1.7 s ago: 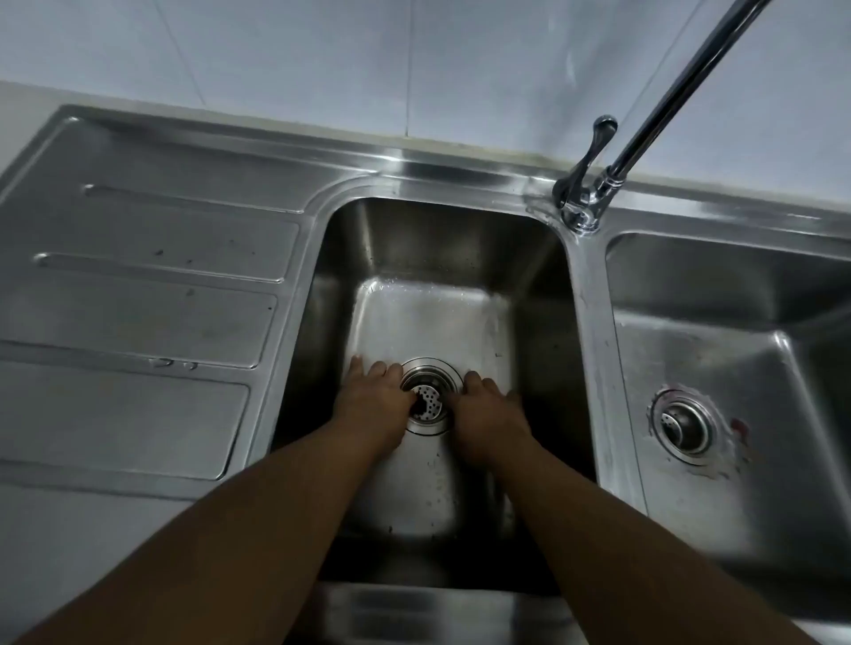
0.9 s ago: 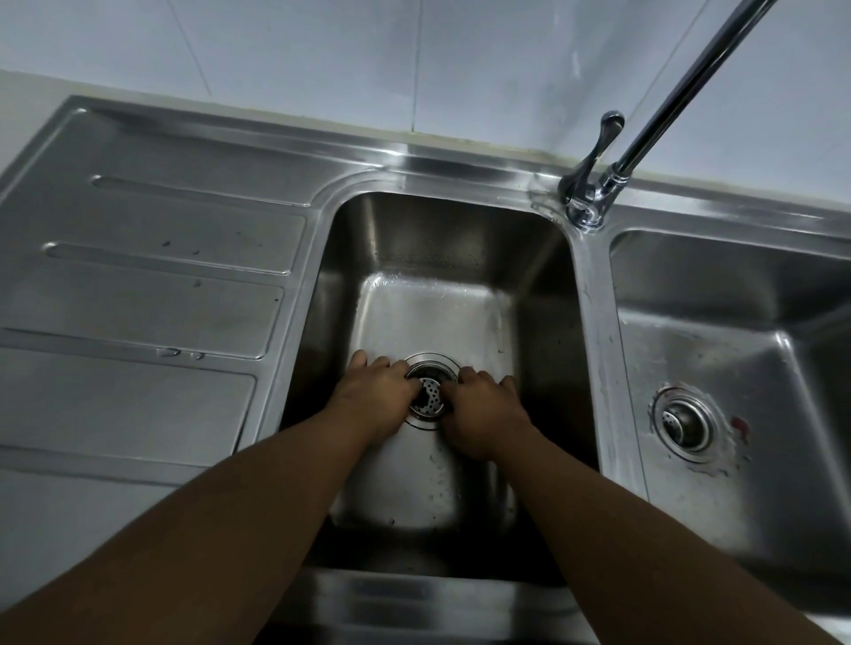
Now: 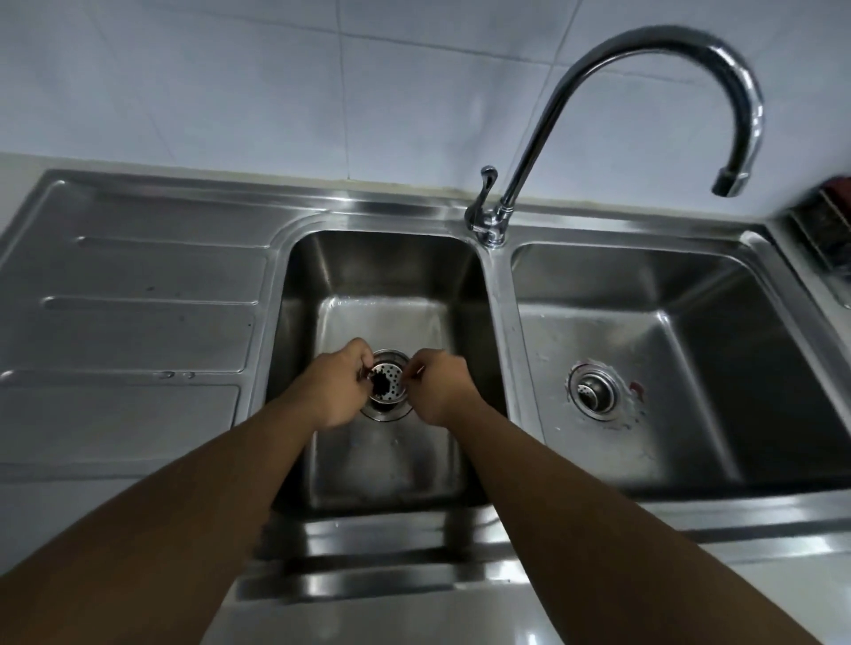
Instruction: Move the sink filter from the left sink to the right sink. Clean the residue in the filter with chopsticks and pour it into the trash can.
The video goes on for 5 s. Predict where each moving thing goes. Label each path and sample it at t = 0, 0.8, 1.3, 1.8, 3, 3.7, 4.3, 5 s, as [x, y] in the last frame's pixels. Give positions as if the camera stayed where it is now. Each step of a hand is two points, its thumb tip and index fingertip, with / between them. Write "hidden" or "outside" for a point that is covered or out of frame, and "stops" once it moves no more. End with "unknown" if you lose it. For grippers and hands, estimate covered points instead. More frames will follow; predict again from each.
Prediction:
perforated metal sink strainer: [387, 382] [533, 331] [605, 356] [585, 388] [546, 431] [538, 429] stops
perforated metal sink strainer: [593, 392] [593, 392] [593, 392] [593, 392] [593, 392] [593, 392] [593, 392] [616, 392]
left hand: [368, 381]/[372, 368] [522, 333]/[518, 315] [609, 359]/[594, 340] [584, 393]/[568, 367] [547, 454]/[523, 410] [601, 395]/[589, 377] [589, 412]/[580, 399] [608, 392]/[605, 391]
right hand: [415, 381]/[406, 380] [564, 348]/[570, 340] [639, 362]/[648, 361] [626, 394]/[622, 390] [584, 433]/[581, 436] [636, 414]/[619, 400] [627, 405]/[607, 397] [637, 384]/[631, 394]

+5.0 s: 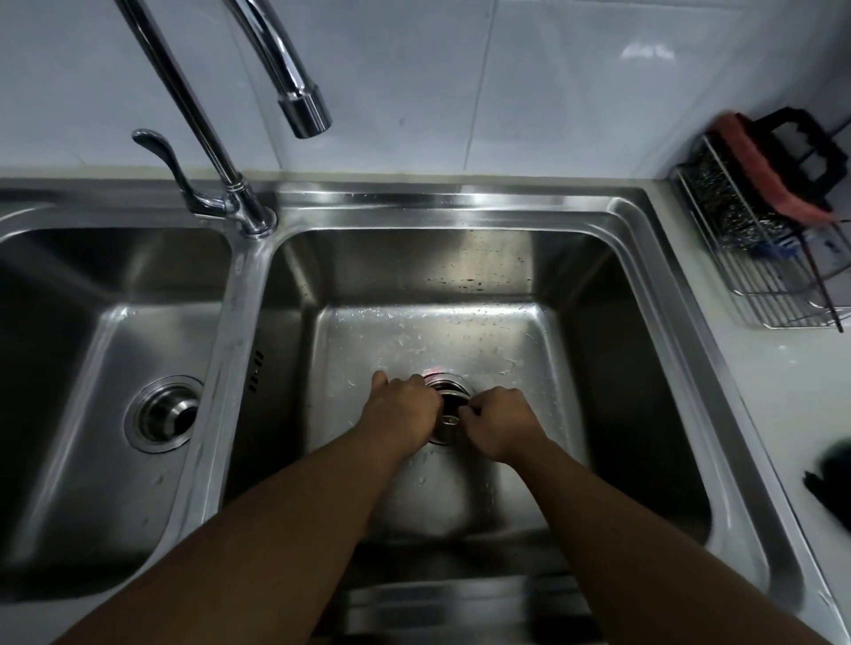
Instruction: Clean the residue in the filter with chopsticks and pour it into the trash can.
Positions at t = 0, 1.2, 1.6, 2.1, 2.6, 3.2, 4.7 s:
perforated metal sink strainer: [449, 410] [481, 478] [483, 477] [482, 479] [480, 477] stops
left hand: [425, 413]/[432, 410] [457, 488]/[462, 486] [461, 485]/[461, 479] [455, 491]/[466, 480] [449, 501]/[465, 479] [442, 504]/[456, 479] [687, 351]/[689, 327]
right hand: [464, 402]/[468, 412] [512, 479]/[512, 476] [510, 474]/[515, 473] [503, 477]/[512, 477] [499, 490]/[509, 478] [495, 488]/[506, 475] [810, 308]/[829, 300]

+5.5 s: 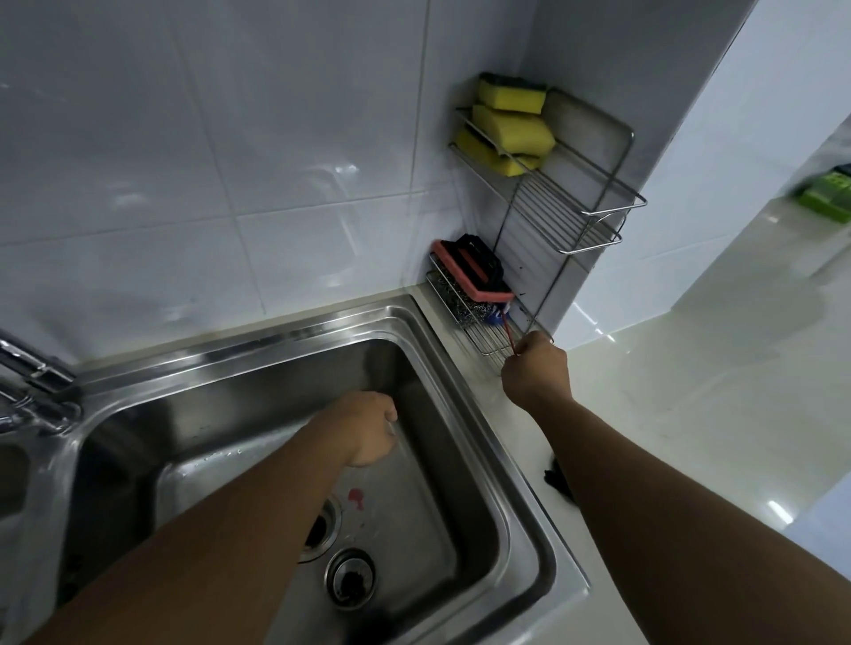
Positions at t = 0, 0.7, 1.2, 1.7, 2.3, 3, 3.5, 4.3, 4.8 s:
perforated metal sink strainer: [232, 617] [232, 617] [232, 617] [232, 617] [232, 617] [242, 609] [234, 593] [251, 610] [370, 638]
red chopstick: [511, 340] [507, 348] [375, 433] [294, 530] [281, 552] [278, 536] [290, 537] [346, 605] outside
left hand: [389, 436]/[396, 417] [363, 467]/[370, 442] [276, 543]/[292, 507] [218, 624]/[235, 584] outside/[239, 583] outside/[240, 574] [237, 641]/[236, 557] outside/[262, 554] outside/[382, 578]
right hand: [523, 362]/[519, 352] [512, 364]/[513, 359] [384, 466]/[378, 464] [305, 562]/[299, 561] [290, 579]/[281, 579] [297, 559]/[283, 560] [310, 566]/[294, 567] outside outside

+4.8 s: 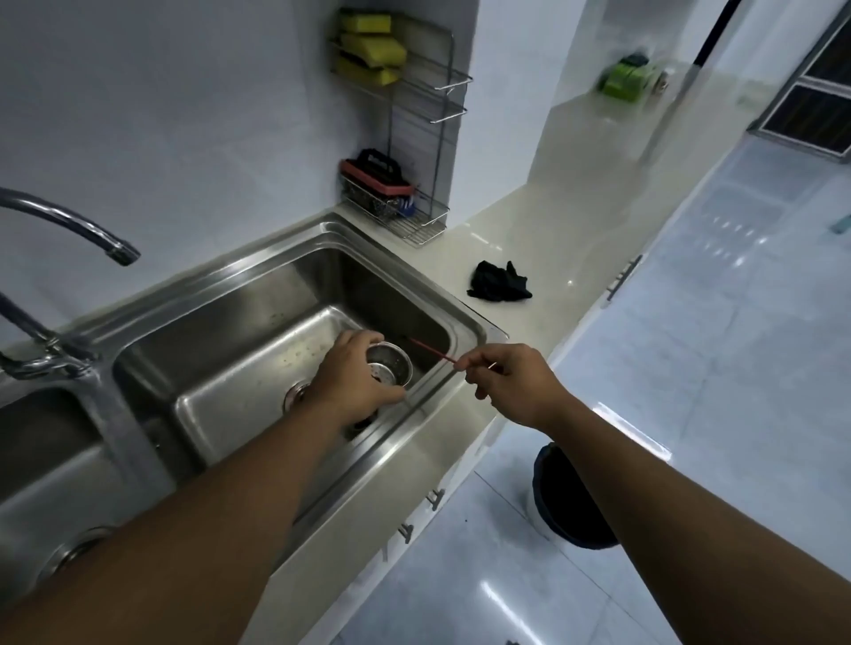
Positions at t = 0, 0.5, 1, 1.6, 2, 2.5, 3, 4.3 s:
perforated metal sink strainer: [387, 366] [561, 329] [661, 371] [637, 435] [615, 448] [620, 459] [618, 460] [614, 465]
red chopstick: [439, 354] [572, 305] [668, 346] [657, 432] [632, 464] [612, 481] [624, 477] [617, 480]
left hand: [403, 391]/[383, 336] [553, 361]/[534, 308] [643, 403]/[625, 353] [623, 462]/[613, 420] [601, 476]/[596, 438] [600, 485]/[605, 447] [596, 483]/[603, 448] [595, 490]/[600, 454]
right hand: [471, 368]/[456, 368] [600, 327]/[580, 322] [694, 374]/[675, 366] [676, 458]/[666, 450] [652, 481]/[643, 474] [628, 492]/[620, 489] [639, 484]/[631, 486] [630, 483]/[624, 487]

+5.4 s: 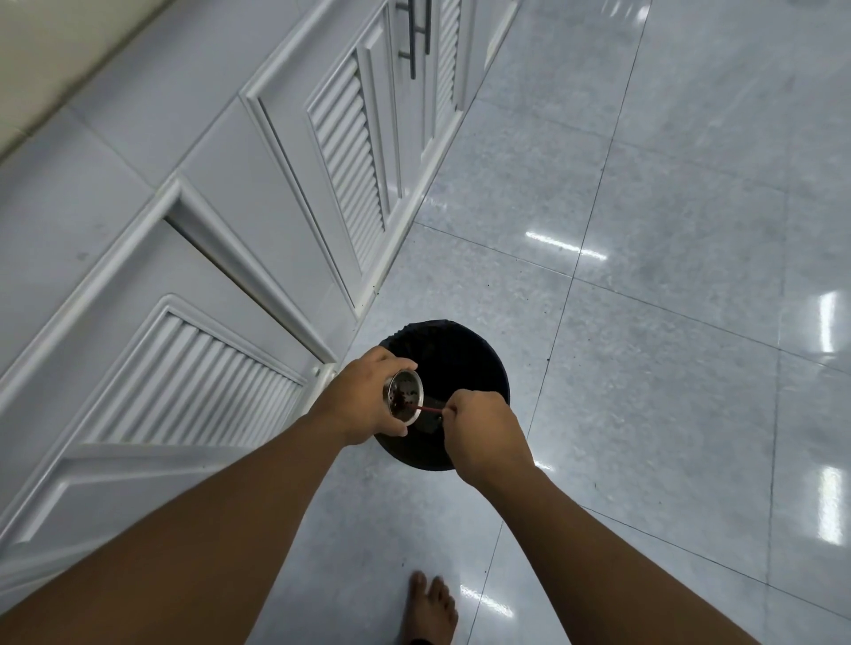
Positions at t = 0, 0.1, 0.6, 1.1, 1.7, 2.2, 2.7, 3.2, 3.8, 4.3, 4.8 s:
red chopstick: [429, 410] [432, 399] [427, 399] [421, 411] [420, 399] [416, 393] [427, 399] [423, 416] [427, 418] [422, 423] [420, 409]
left hand: [408, 431]/[415, 362] [408, 433]/[416, 362] [409, 425]/[411, 356] [416, 420]/[414, 367] [406, 427]/[407, 373] [402, 426]/[405, 370] [405, 427]/[401, 363] [411, 433]/[406, 369] [414, 444]/[413, 392] [414, 437]/[411, 380] [416, 421]/[408, 366]
right hand: [452, 415]/[449, 409] [454, 408]/[452, 404] [449, 401]/[447, 412] [430, 406]/[428, 417] [437, 392]/[435, 405] [435, 397]/[434, 397] [444, 406]/[443, 407] [441, 415]/[439, 425] [449, 413]/[443, 424] [439, 417]/[438, 428] [434, 404]/[428, 413]

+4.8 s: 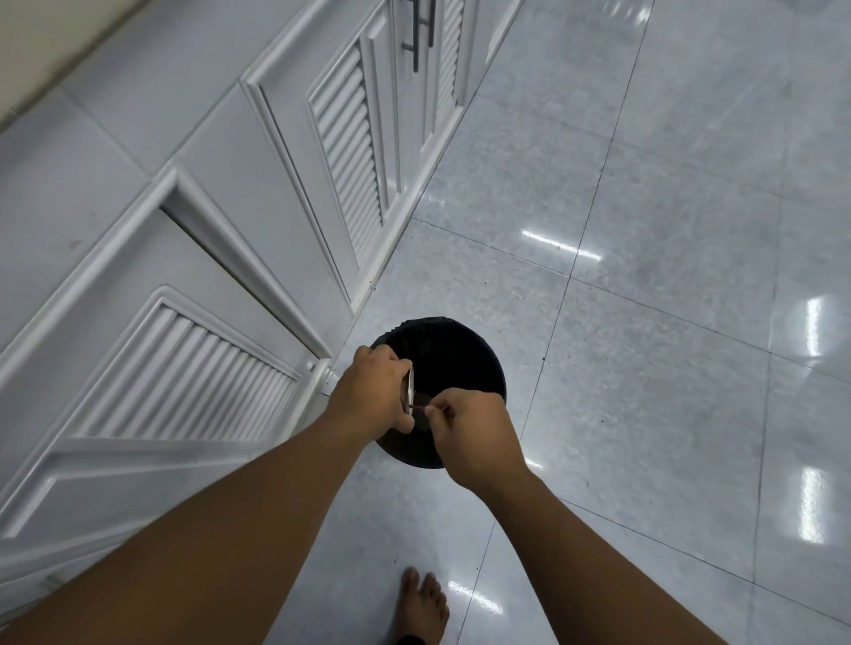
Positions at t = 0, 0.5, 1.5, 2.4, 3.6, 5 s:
perforated metal sink strainer: [407, 390] [399, 393] hidden hidden outside hidden
red chopstick: [419, 407] [450, 396] hidden hidden outside outside
right hand: [433, 403]/[427, 411] [482, 393]/[473, 407] unknown

